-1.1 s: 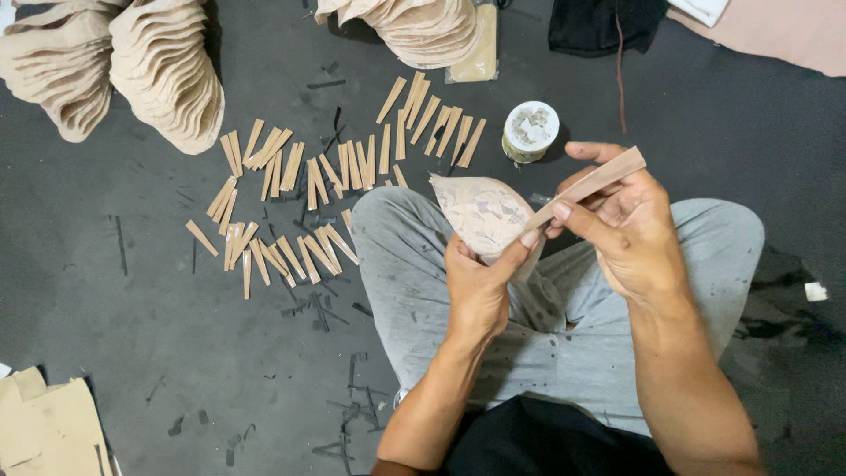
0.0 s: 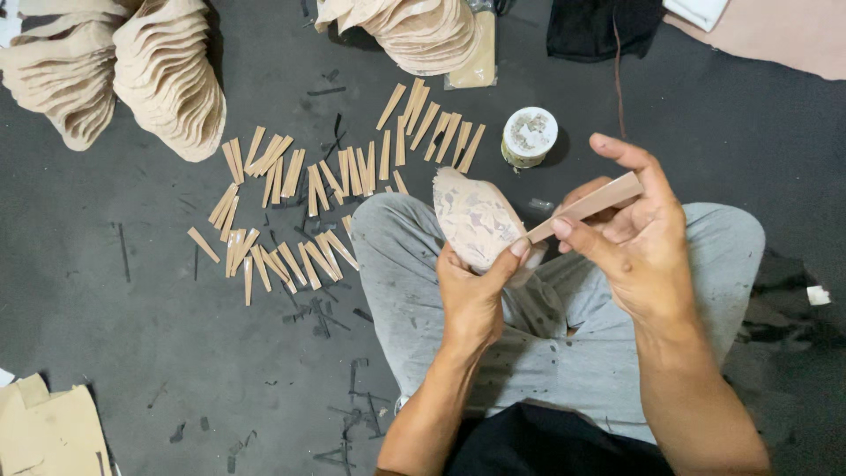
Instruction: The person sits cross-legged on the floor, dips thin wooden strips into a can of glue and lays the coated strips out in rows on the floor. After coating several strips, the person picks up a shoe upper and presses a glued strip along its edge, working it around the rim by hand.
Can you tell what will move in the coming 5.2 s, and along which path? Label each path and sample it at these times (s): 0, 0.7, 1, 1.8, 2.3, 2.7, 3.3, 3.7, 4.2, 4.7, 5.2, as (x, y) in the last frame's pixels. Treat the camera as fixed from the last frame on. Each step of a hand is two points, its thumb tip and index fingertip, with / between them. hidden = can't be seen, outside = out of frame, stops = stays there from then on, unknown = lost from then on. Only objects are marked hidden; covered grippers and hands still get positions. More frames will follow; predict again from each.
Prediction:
beige lace shoe upper: (481, 225) (499, 223) (496, 226) (485, 215) (491, 218) (532, 190) (635, 130) (649, 125) (735, 137) (736, 262) (671, 270)
thin tan tapered strip: (588, 206) (550, 214) (544, 213) (555, 198) (537, 211) (564, 193) (579, 222) (581, 236) (558, 242) (569, 265) (545, 251)
left hand: (521, 245)/(500, 226) (525, 262)/(516, 231) (520, 254)/(511, 227) (518, 243)/(504, 221) (522, 247)/(511, 224) (512, 235)/(506, 205) (533, 245)/(505, 194) (535, 252)/(508, 189) (524, 232)/(532, 196) (534, 242)/(542, 212) (506, 250)/(498, 236)
right hand: (561, 224)/(598, 142) (543, 239)/(542, 163) (535, 234)/(538, 165) (579, 240)/(656, 189) (547, 249)/(601, 176) (555, 240)/(608, 162) (568, 255)/(588, 222) outside/(812, 143) (744, 195)/(658, 164) (575, 302)/(560, 215) (544, 259)/(527, 244)

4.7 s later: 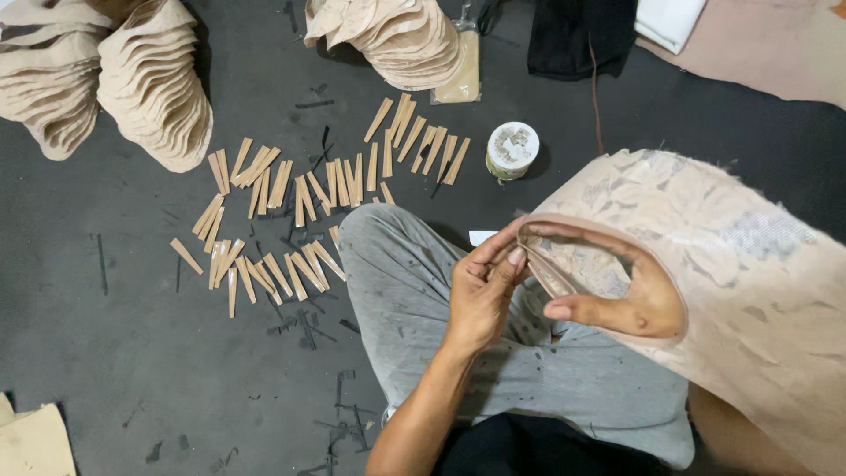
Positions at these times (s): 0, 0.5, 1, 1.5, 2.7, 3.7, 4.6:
beige lace shoe upper: (707, 271) (648, 279) (595, 324) (558, 380) (595, 377) (593, 379) (584, 384)
thin tan tapered strip: (550, 275) (527, 261) (556, 229) (567, 255) (579, 236) (576, 238) (571, 253)
left hand: (517, 253)/(524, 222) (489, 260)/(480, 246) (511, 241)/(511, 224) (516, 256)/(517, 234) (535, 253)/(529, 234) (529, 260)/(497, 263) (534, 261)/(501, 229)
right hand: (555, 311)/(540, 226) (526, 269)/(510, 254) (533, 242)/(523, 211) (552, 267)/(562, 249) (567, 243)/(574, 223) (555, 245)/(562, 225) (551, 260)/(559, 244)

